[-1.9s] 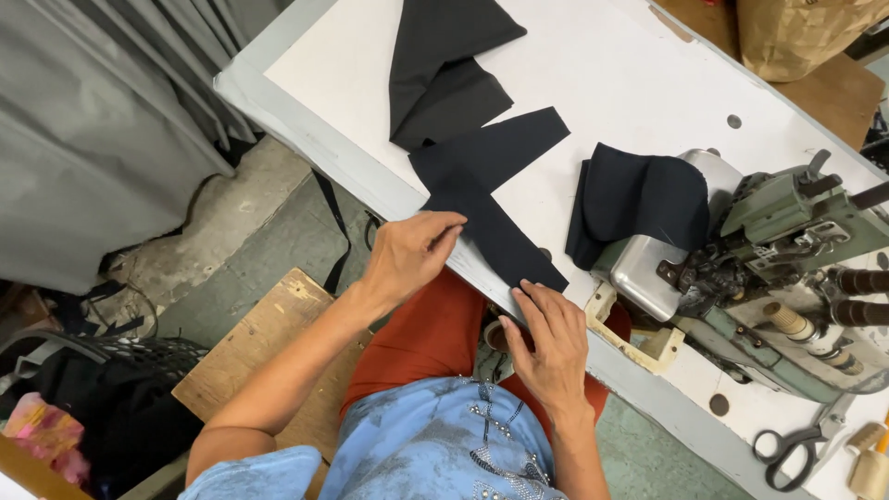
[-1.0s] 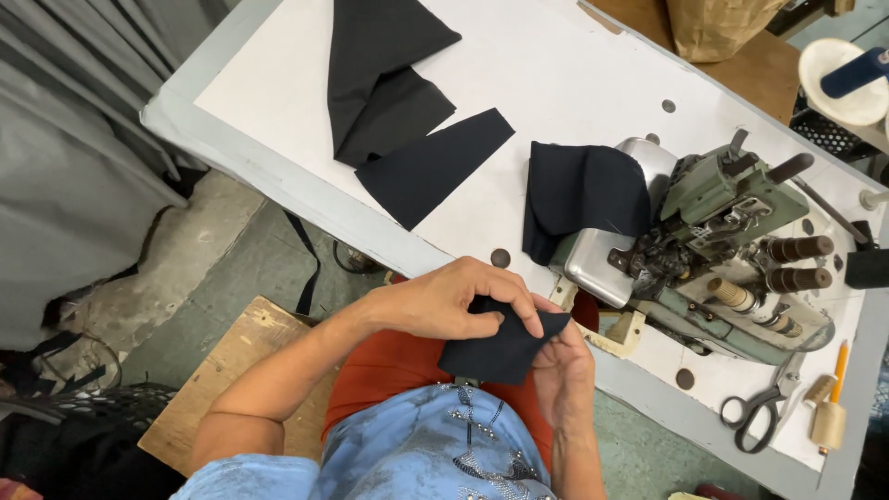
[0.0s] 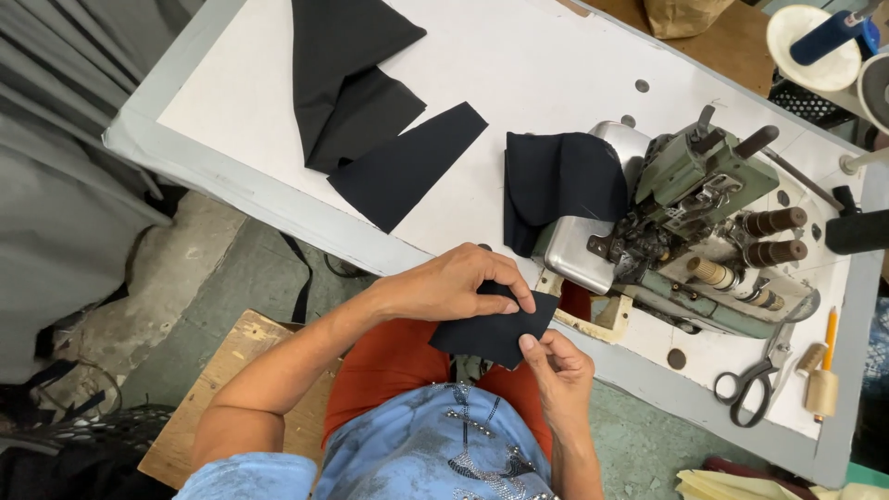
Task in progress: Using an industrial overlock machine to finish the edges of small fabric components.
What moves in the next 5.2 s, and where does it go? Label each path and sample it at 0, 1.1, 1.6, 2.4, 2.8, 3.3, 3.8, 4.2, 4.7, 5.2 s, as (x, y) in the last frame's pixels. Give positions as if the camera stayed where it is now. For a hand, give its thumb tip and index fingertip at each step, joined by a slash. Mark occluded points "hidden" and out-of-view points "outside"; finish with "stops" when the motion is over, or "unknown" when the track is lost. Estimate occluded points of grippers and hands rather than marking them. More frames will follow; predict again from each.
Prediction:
navy tapered fabric piece: (493, 333) (575, 302) (574, 298) (575, 296) (585, 264) (574, 253) (596, 216) (601, 182) (600, 200) (567, 270)
left hand: (516, 309)/(533, 313) (592, 275)/(597, 277) (596, 267)/(604, 268) (592, 268)/(605, 266) (593, 298)/(603, 284) (591, 303)/(597, 290) (586, 261)/(601, 253) (587, 224)/(608, 221) (604, 199)/(609, 201) (595, 218)/(573, 230)
right hand: (526, 340)/(519, 351) (578, 317)/(563, 317) (581, 313)/(569, 312) (572, 317)/(565, 312) (566, 318)/(559, 315) (563, 323)/(557, 317) (563, 318)/(554, 310) (562, 319)/(551, 311) (564, 324)/(554, 303) (531, 321)/(527, 302)

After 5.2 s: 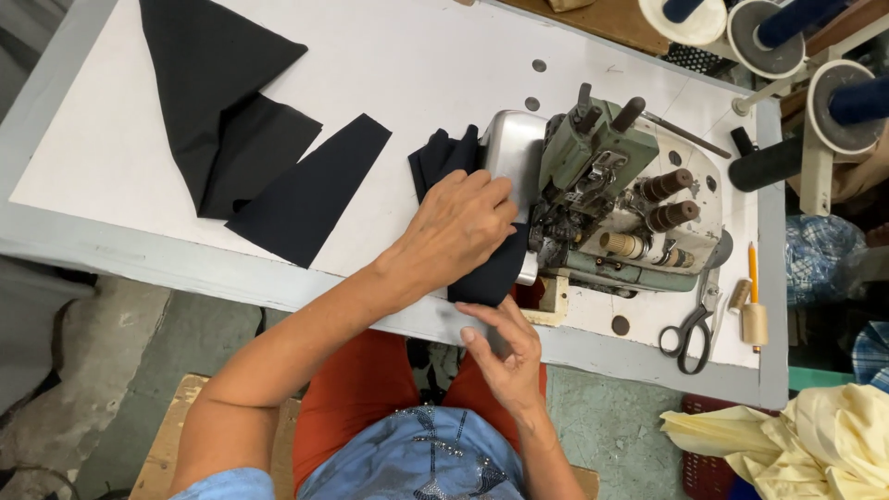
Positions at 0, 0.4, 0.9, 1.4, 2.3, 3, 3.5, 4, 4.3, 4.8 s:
navy tapered fabric piece: (493, 267) (472, 305) (484, 317) (484, 317) (487, 297) (489, 290) (493, 245) (497, 230) (500, 216) (504, 194)
left hand: (510, 210)/(490, 226) (504, 231)/(511, 237) (516, 245)/(523, 238) (507, 243)/(518, 243) (510, 270)/(524, 266) (508, 279)/(527, 270) (513, 273)/(529, 266) (515, 275)/(530, 266) (516, 284)/(530, 269) (522, 288)/(526, 284)
right hand: (467, 326)/(461, 308) (486, 325)/(479, 313) (504, 334)/(496, 322) (498, 339)/(521, 306) (496, 349)/(489, 345) (497, 352)/(493, 355) (499, 349)/(496, 355) (501, 341)/(495, 347) (508, 328)/(495, 339) (512, 311)/(501, 316)

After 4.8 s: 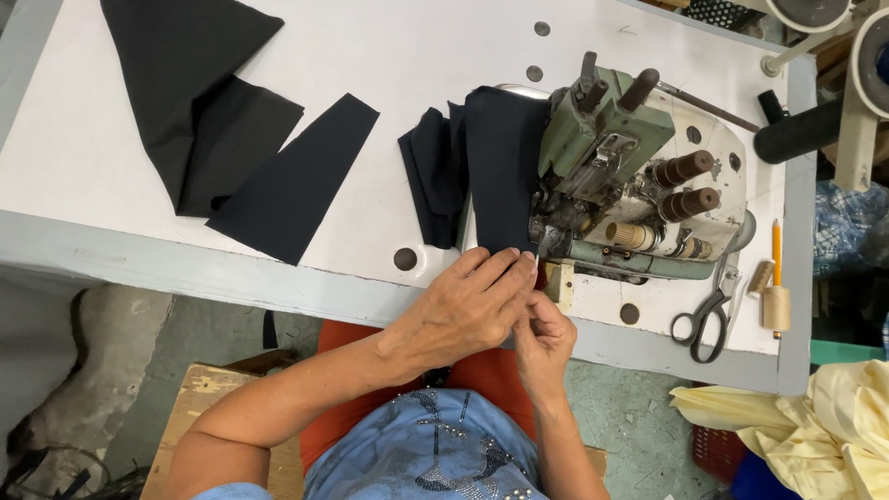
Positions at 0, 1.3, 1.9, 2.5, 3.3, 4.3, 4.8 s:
navy tapered fabric piece: (501, 178) (517, 128) stops
navy tapered fabric piece: (294, 185) (294, 185) (346, 189) (469, 321) (492, 325) (505, 311) (501, 320)
left hand: (520, 284)/(525, 279) (328, 177)/(337, 161) (366, 192)/(355, 189) (470, 247)/(506, 203) (519, 271)/(522, 272) (528, 262)/(529, 248) (518, 273)/(533, 265)
right hand: (512, 303)/(501, 308) (500, 310)/(487, 311) (491, 317)/(482, 304) (473, 339)/(480, 361) (460, 377)/(472, 394) (489, 358)/(493, 379) (486, 362)/(511, 388)

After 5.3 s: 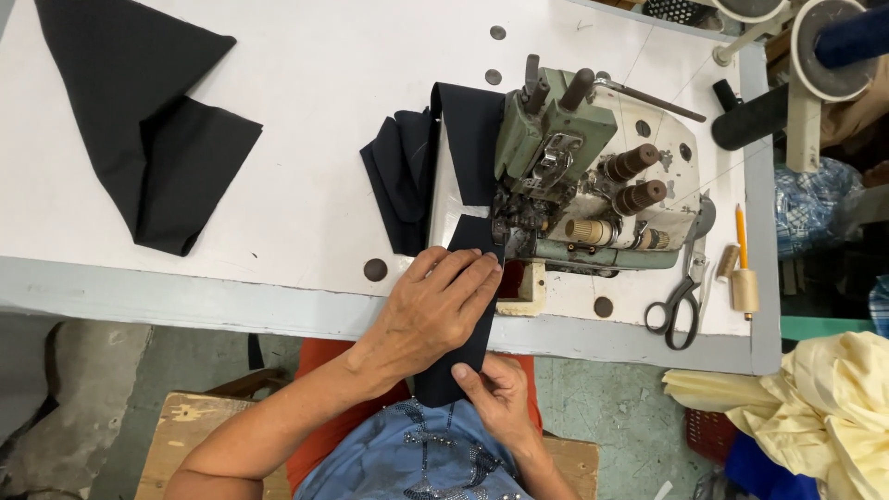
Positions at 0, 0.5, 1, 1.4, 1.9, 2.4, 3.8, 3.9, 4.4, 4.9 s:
navy tapered fabric piece: (461, 326) (460, 326) (461, 324) (459, 324) (468, 298) (470, 249) (462, 196) (462, 193) (461, 169) (457, 142)
left hand: (482, 275)/(495, 267) (482, 273)/(495, 266) (483, 272)/(495, 265) (482, 271)/(495, 265) (485, 267)/(495, 259) (482, 270)/(495, 265) (482, 283)/(489, 276) (481, 282)/(490, 273) (478, 263)/(489, 249) (466, 214)/(482, 205)
right hand: (458, 368)/(474, 393) (457, 366)/(477, 390) (458, 364)/(475, 388) (459, 363)/(474, 387) (468, 355)/(474, 376) (468, 337)/(461, 346) (482, 313)/(467, 317) (480, 312)/(467, 316) (466, 313)/(453, 320) (465, 314)/(449, 313)

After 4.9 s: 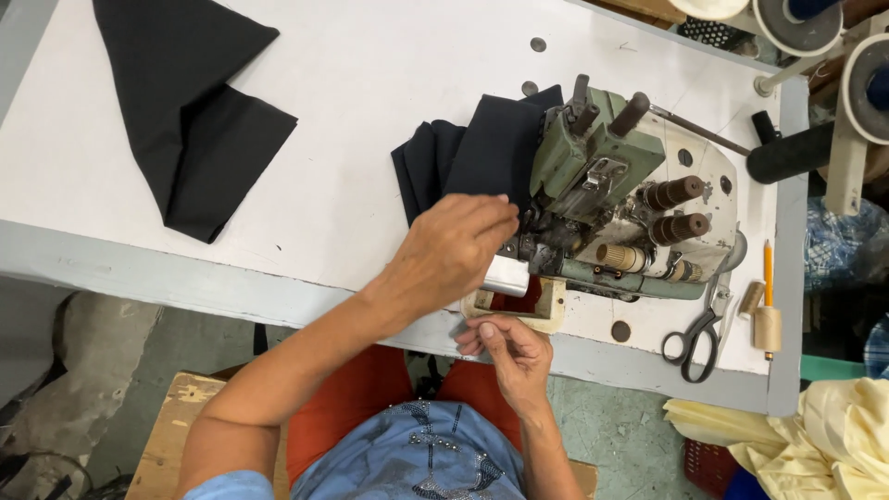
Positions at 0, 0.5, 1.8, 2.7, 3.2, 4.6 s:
navy tapered fabric piece: (496, 156) (491, 198) (506, 291) (504, 291) (499, 266) (496, 186)
left hand: (497, 228)/(514, 220) (497, 169)/(471, 190) (500, 247)/(506, 249) (502, 255)/(515, 248) (509, 277)/(518, 267) (518, 252)/(520, 233)
right hand: (485, 327)/(469, 324) (487, 331)/(472, 327) (503, 306)/(479, 320) (504, 316)/(486, 318) (495, 319)/(482, 318) (496, 329)/(479, 325)

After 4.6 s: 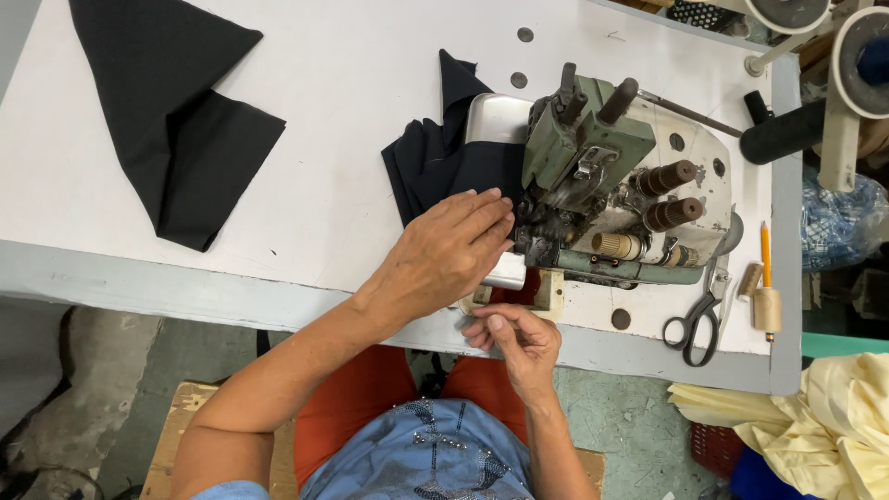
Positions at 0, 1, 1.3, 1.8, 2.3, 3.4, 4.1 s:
large black fabric piece: (171, 108) (171, 108) (176, 91) (217, 94) (217, 94) (237, 239) (248, 278)
pile of curved navy fabric pieces: (417, 164) (417, 164) (417, 164) (429, 188) (363, 131) stops
left hand: (509, 238)/(510, 219) (284, 161)/(252, 121) (215, 148)/(181, 124) (441, 167)/(436, 113) (402, 114)/(407, 77) (56, 154)/(82, 84) (124, 282)/(120, 210)
right hand: (492, 317)/(474, 314) (490, 310)/(476, 303) (486, 310)/(473, 303) (536, 322)/(519, 320) (685, 327)/(699, 318) (500, 378)/(509, 307) (396, 388)/(404, 372)

